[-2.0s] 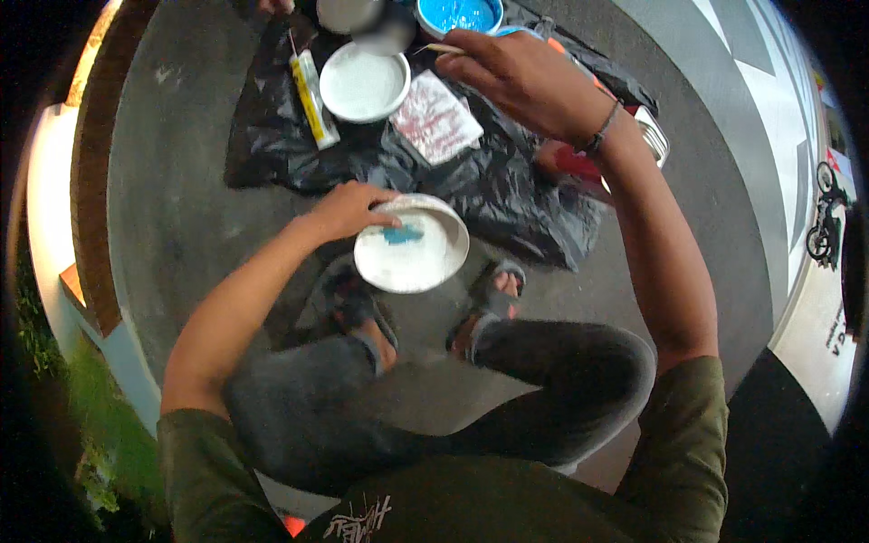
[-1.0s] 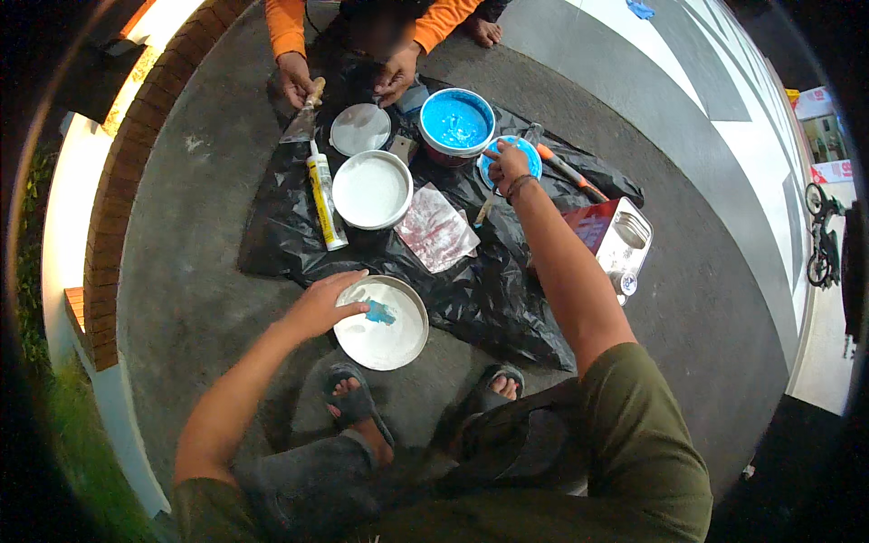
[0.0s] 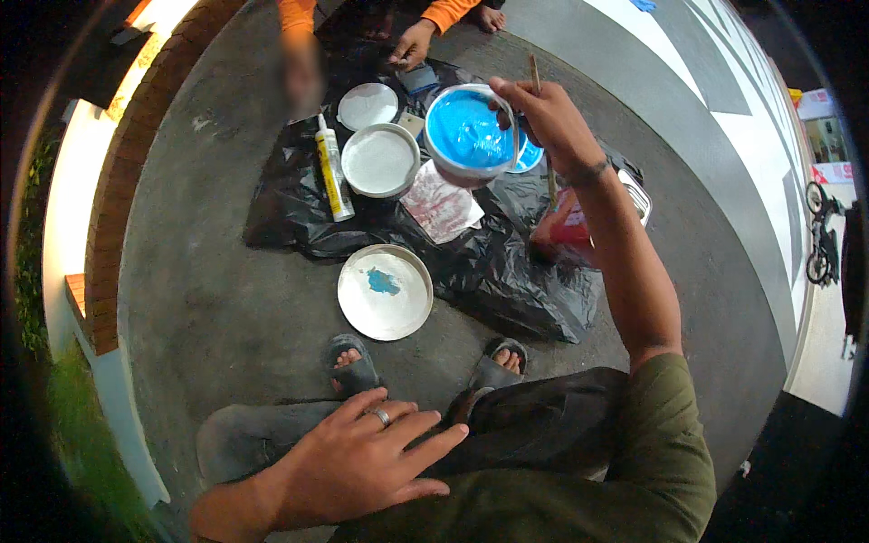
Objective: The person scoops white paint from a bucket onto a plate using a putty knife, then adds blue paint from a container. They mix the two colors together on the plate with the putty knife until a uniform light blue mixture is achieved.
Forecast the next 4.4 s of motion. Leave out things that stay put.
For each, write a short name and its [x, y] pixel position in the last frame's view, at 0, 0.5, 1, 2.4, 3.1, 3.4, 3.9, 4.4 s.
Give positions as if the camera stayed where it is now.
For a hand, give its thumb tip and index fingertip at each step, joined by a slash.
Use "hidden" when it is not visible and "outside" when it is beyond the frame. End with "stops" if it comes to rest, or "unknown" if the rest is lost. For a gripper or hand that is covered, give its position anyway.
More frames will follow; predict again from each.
small bucket of blue paint: [471, 132] [475, 251] [481, 264] stops
thin stirring stick: [545, 133] [515, 247] [489, 329] [493, 259] [483, 252] [486, 245] [494, 257] [490, 251]
left hand: [441, 491]/[458, 431] [417, 462]/[438, 400] [407, 447]/[426, 384] [404, 442]/[417, 376] [403, 441]/[418, 374] [395, 431]/[403, 368] [391, 432]/[401, 367] [389, 423]/[399, 361]
right hand: [494, 81]/[494, 114] [487, 256]/[503, 262] [487, 336]/[480, 311] [510, 257]/[510, 255] [501, 247]/[505, 244] stops

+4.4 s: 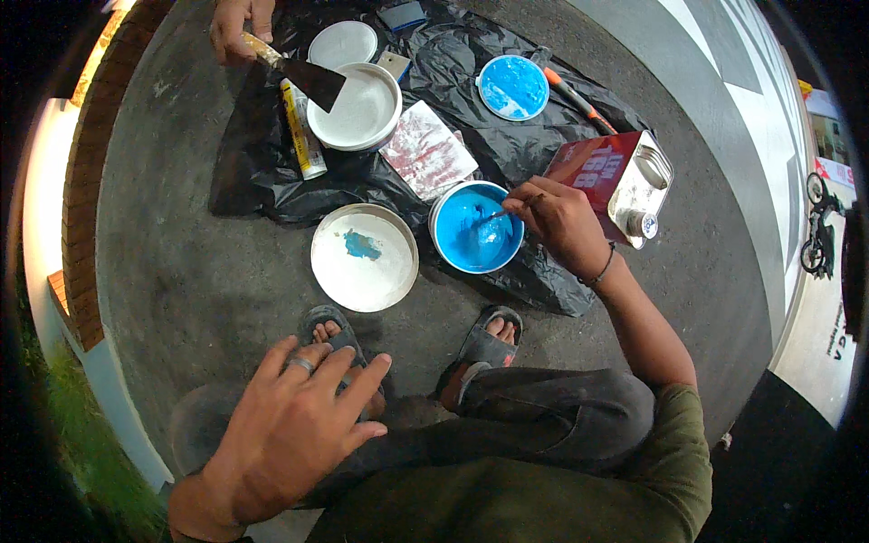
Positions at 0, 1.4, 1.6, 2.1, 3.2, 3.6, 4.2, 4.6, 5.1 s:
thin stirring stick: [492, 217] [463, 186] stops
left hand: [373, 433]/[380, 361] [381, 449]/[381, 390] [374, 456]/[372, 397] [369, 458]/[359, 403] [399, 464]/[396, 408] [398, 451]/[393, 392] [398, 443]/[394, 386] [395, 442]/[394, 385] [396, 436]/[395, 376]
right hand: [510, 209]/[514, 205] [348, 84]/[351, 58] [336, 88]/[345, 70] [352, 46]/[357, 30] [340, 71]/[344, 59] [342, 82]/[345, 67] [340, 83]/[348, 67] [376, 58]/[381, 47] [393, 48]/[397, 42]

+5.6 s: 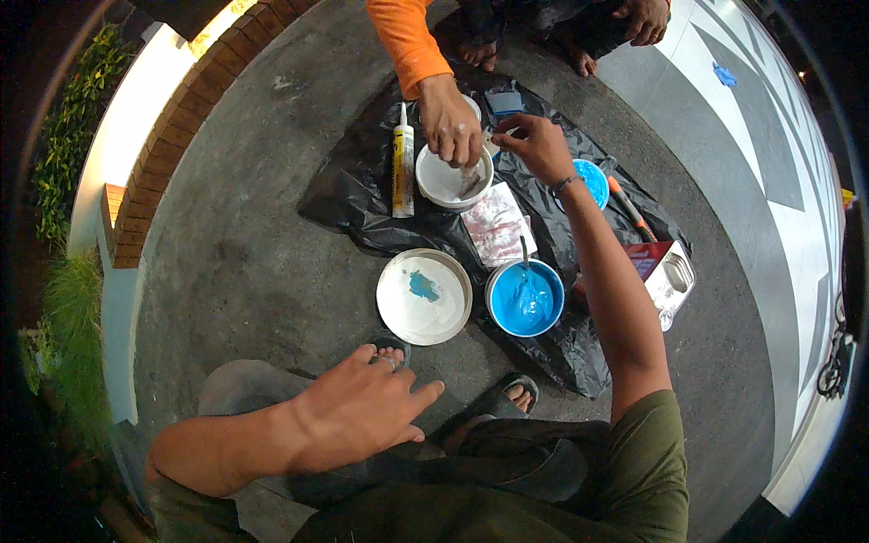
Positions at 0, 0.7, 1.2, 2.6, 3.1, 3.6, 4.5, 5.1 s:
left hand: [415, 435]/[433, 388] [413, 436]/[428, 384] [409, 434]/[423, 382] [398, 427]/[413, 377] [399, 429]/[419, 378] [400, 431]/[418, 378] [386, 405]/[394, 361] [402, 410]/[414, 361]
right hand: [496, 139]/[500, 135] [472, 147]/[468, 142] [470, 138]/[466, 127] [461, 171]/[452, 149] [464, 153]/[457, 133] [449, 138]/[449, 116] [457, 158]/[475, 133] [495, 172]/[512, 163]

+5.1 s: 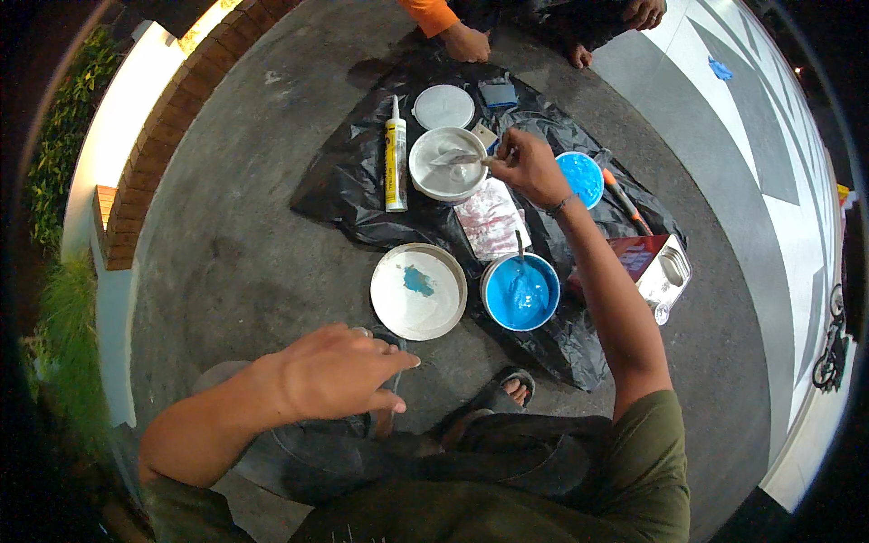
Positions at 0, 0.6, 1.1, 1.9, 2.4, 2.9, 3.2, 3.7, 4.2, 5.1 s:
metal putty knife with wooden handle: [470, 160] [487, 179] [501, 188] [496, 185] [497, 171] [494, 190] [499, 198] [488, 183] [504, 172] [506, 182]
left hand: [399, 409]/[410, 359] [410, 416]/[421, 368] [415, 426]/[429, 375] [416, 424]/[431, 373] [422, 430]/[439, 378] [421, 427]/[441, 374] [433, 429]/[444, 384] [423, 426]/[435, 377] [381, 386]/[374, 358] [379, 294]/[371, 286]
right hand: [489, 165]/[506, 156] [513, 204]/[509, 187] [526, 203]/[526, 187] [524, 198]/[526, 196] [524, 191]/[521, 176] [517, 220]/[509, 201] [524, 229]/[513, 212] [512, 200]/[507, 192] [524, 180]/[520, 172] [531, 188]/[532, 179]

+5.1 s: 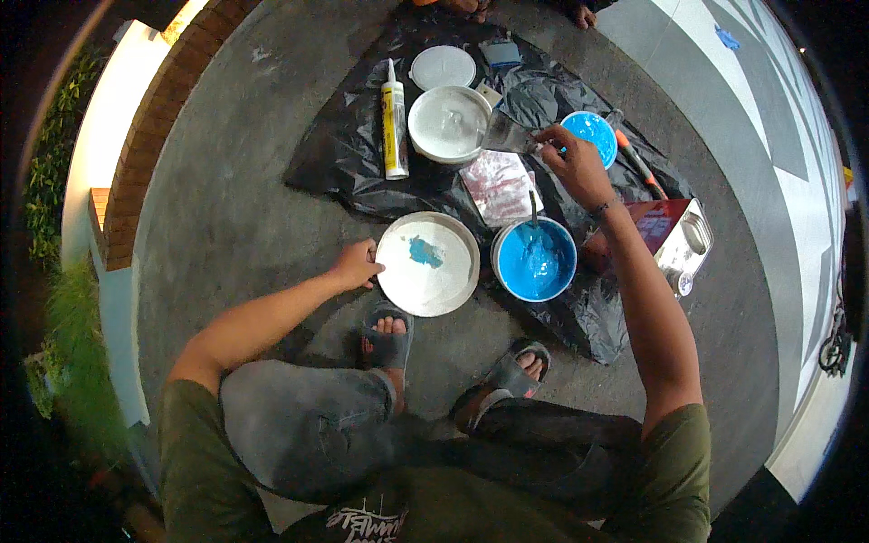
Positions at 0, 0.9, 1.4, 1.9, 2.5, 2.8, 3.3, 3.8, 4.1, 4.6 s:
white round plate with blue patch: [426, 263] [396, 229] [385, 217] [381, 207] [387, 187] [392, 178] [393, 178] [396, 175] [402, 168] [402, 166]
metal putty knife with wooden handle: [516, 137] [474, 130] [470, 137] [473, 133] [484, 107] [482, 106] [485, 106] [483, 102] [436, 143] [433, 152]
left hand: [383, 268]/[374, 260] [343, 249]/[339, 233] [333, 241]/[329, 226] [328, 234]/[323, 219] [334, 217]/[329, 203] [337, 209]/[332, 195] [338, 207]/[334, 196] [341, 203]/[336, 191] [346, 197]/[341, 185] [347, 195]/[341, 182]
right hand: [540, 148]/[541, 138] [492, 132]/[500, 126] [483, 136]/[496, 139] [495, 135]/[505, 139] [514, 112]/[525, 118] [513, 111]/[525, 116] [516, 110]/[526, 118] [514, 107]/[526, 111] [474, 158]/[478, 137] [477, 168]/[474, 150]

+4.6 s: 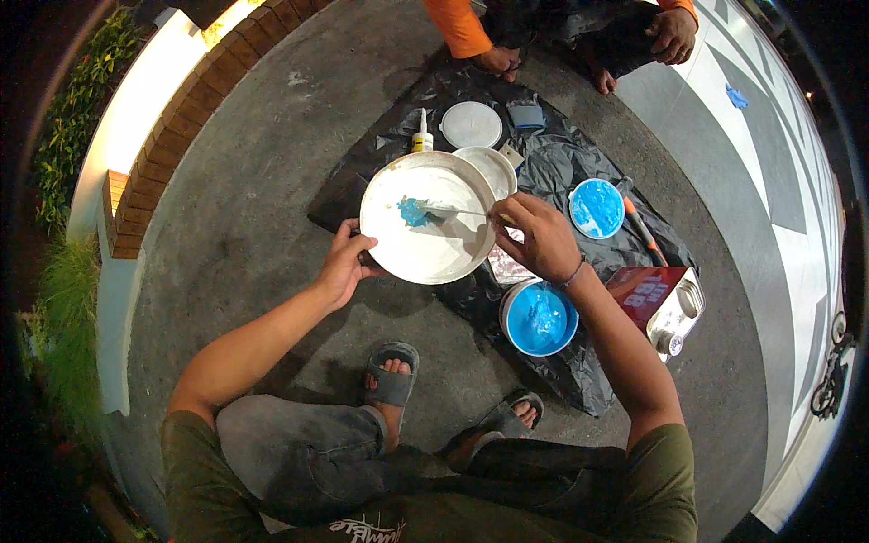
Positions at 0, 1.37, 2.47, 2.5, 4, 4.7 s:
white round plate with blue patch: [428, 217] [408, 223] [398, 230] [398, 230] [427, 212] [422, 213]
metal putty knife with wooden handle: [462, 212] [501, 158] [499, 187] [499, 187] [465, 206] [476, 192]
left hand: [374, 239]/[368, 223] [354, 246]/[349, 232] [344, 253]/[343, 239] [344, 253]/[343, 239] [373, 235]/[368, 221] [369, 237]/[361, 223]
right hand: [500, 231]/[499, 214] [530, 178]/[529, 177] [517, 190]/[520, 196] [518, 190]/[521, 195] [502, 228]/[499, 211] [508, 216]/[513, 204]

